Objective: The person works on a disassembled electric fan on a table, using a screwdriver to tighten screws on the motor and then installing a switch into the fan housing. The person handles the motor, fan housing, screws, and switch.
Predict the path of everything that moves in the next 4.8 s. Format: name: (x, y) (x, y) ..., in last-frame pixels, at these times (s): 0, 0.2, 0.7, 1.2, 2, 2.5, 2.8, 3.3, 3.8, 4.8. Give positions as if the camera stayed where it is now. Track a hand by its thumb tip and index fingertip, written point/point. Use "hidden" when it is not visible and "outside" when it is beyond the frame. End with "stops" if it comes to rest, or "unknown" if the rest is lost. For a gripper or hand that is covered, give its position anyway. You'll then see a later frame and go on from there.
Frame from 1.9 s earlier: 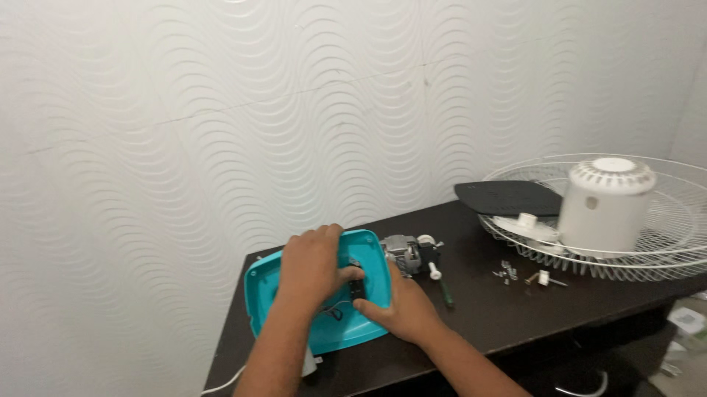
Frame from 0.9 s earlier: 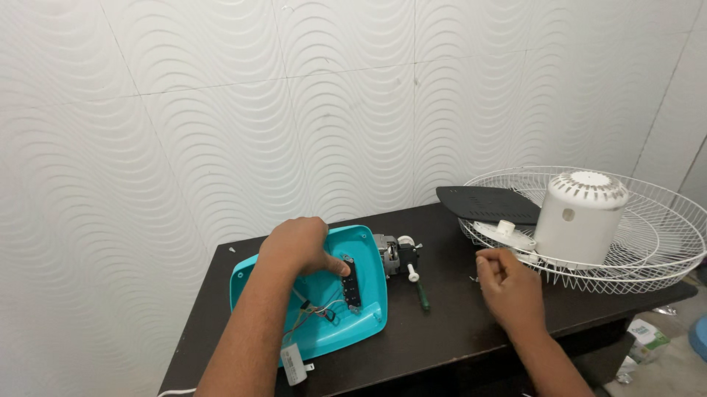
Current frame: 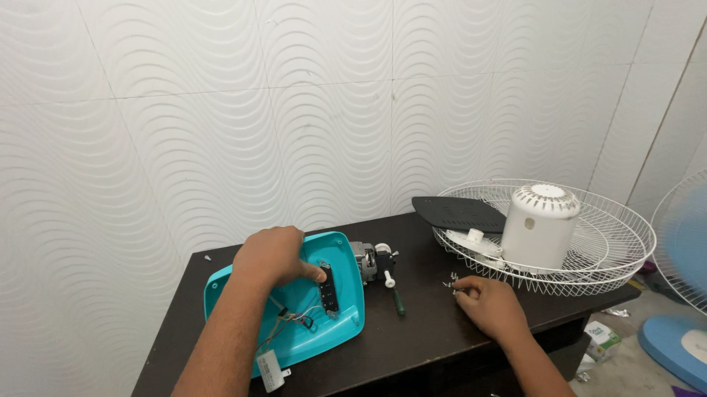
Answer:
small silver screw: (454, 289) (453, 288) (404, 296) (314, 267) stops
right hand: (459, 297)/(458, 287) (455, 293)/(455, 287) (405, 298)/(407, 293) (316, 272)/(313, 258) (323, 270)/(322, 259) stops

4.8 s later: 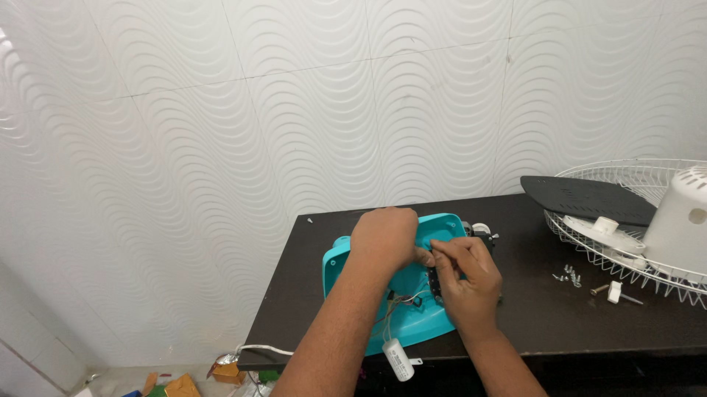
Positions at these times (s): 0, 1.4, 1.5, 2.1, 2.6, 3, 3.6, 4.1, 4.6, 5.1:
left hand: (429, 271)/(404, 244) (424, 266)/(401, 243) (424, 267)/(402, 243) (423, 269)/(400, 244) (422, 267)/(401, 239) (423, 269)/(400, 244) (426, 266)/(405, 230) (430, 252)/(409, 228) (423, 242)/(411, 230) (424, 253)/(407, 232)
right hand: (433, 252)/(434, 243) (432, 251)/(437, 246) (431, 249)/(437, 246) (429, 248)/(434, 245) (428, 249)/(434, 246) (431, 250)/(431, 244) (433, 252)/(431, 242) (442, 253)/(431, 240) stops

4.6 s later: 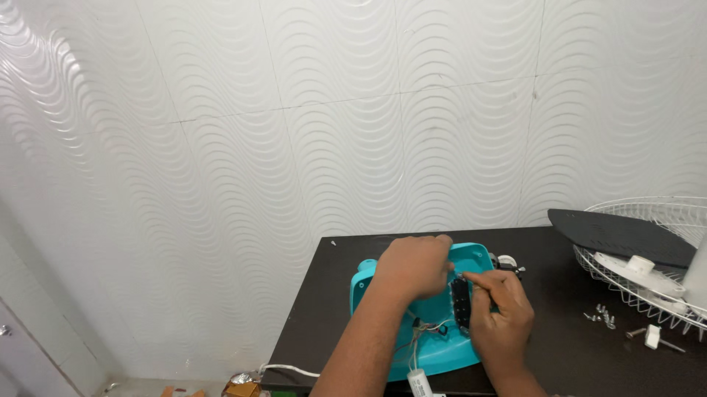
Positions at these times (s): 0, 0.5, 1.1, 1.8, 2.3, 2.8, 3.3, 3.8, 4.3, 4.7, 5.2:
left hand: (452, 269)/(440, 256) (453, 281)/(435, 258) (457, 286)/(436, 256) (453, 282)/(436, 258) (458, 286)/(438, 258) (455, 275)/(440, 248) (454, 279)/(437, 255) (457, 286)/(436, 257) (462, 293)/(436, 259) (461, 284)/(437, 257) (456, 280)/(435, 260)
right hand: (480, 287)/(467, 274) (476, 284)/(464, 277) (478, 287)/(460, 272) (479, 288)/(464, 272) (476, 289)/(461, 272) (480, 288)/(465, 272) (478, 288)/(462, 275) (478, 289)/(461, 273) (484, 288)/(468, 281) (488, 281)/(491, 269) (491, 280)/(489, 274)

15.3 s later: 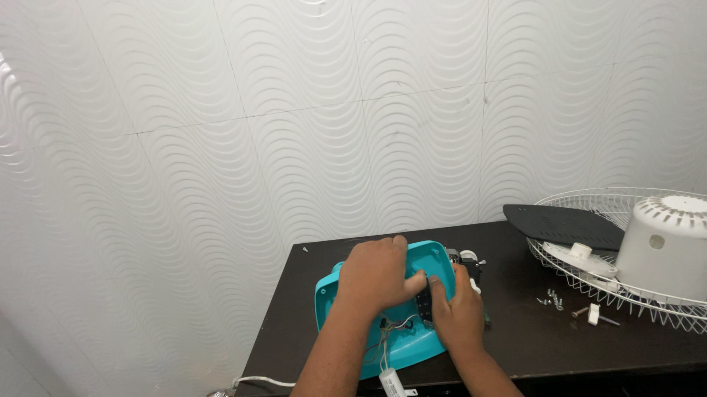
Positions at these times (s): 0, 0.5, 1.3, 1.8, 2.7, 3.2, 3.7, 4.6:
small silver screw: hidden hidden hidden hidden hidden hidden (542, 302) (485, 319)
right hand: (434, 277)/(440, 272) (434, 278)/(440, 272) (434, 277)/(441, 271) (435, 277)/(441, 271) (583, 295)/(580, 286) (577, 310)/(576, 302) (547, 307)/(546, 295) (487, 321)/(492, 319)

